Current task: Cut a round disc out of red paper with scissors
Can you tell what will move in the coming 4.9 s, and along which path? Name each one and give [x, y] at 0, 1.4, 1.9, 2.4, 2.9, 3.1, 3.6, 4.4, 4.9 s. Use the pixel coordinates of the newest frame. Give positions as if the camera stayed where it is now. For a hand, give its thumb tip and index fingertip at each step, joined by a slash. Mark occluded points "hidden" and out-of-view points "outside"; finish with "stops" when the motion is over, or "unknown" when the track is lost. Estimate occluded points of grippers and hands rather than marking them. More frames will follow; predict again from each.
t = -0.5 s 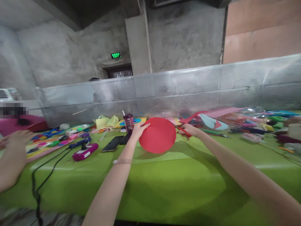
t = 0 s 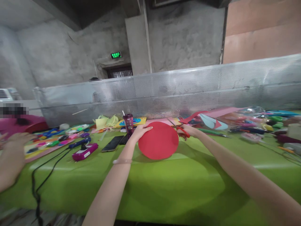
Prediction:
red paper disc: [159, 141] [159, 127] stops
left hand: [153, 127]/[153, 127] [146, 122]/[146, 121] stops

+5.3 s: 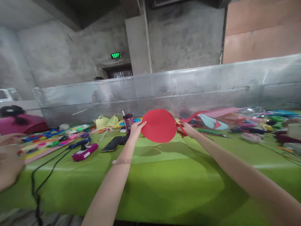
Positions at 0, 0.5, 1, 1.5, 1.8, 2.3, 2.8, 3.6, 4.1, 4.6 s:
red paper disc: [159, 126] [158, 126] [158, 127] [159, 129] [159, 129] [159, 129] [158, 129] [158, 131] stops

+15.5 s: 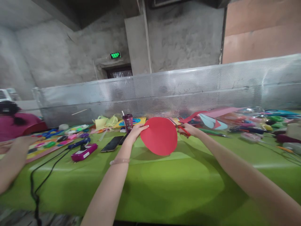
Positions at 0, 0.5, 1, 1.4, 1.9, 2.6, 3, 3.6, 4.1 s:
red paper disc: [159, 136] [157, 127] [155, 129] [156, 133] stops
left hand: [149, 126]/[150, 125] [145, 121]/[145, 120] [144, 120]/[144, 120] [146, 121]/[147, 122] stops

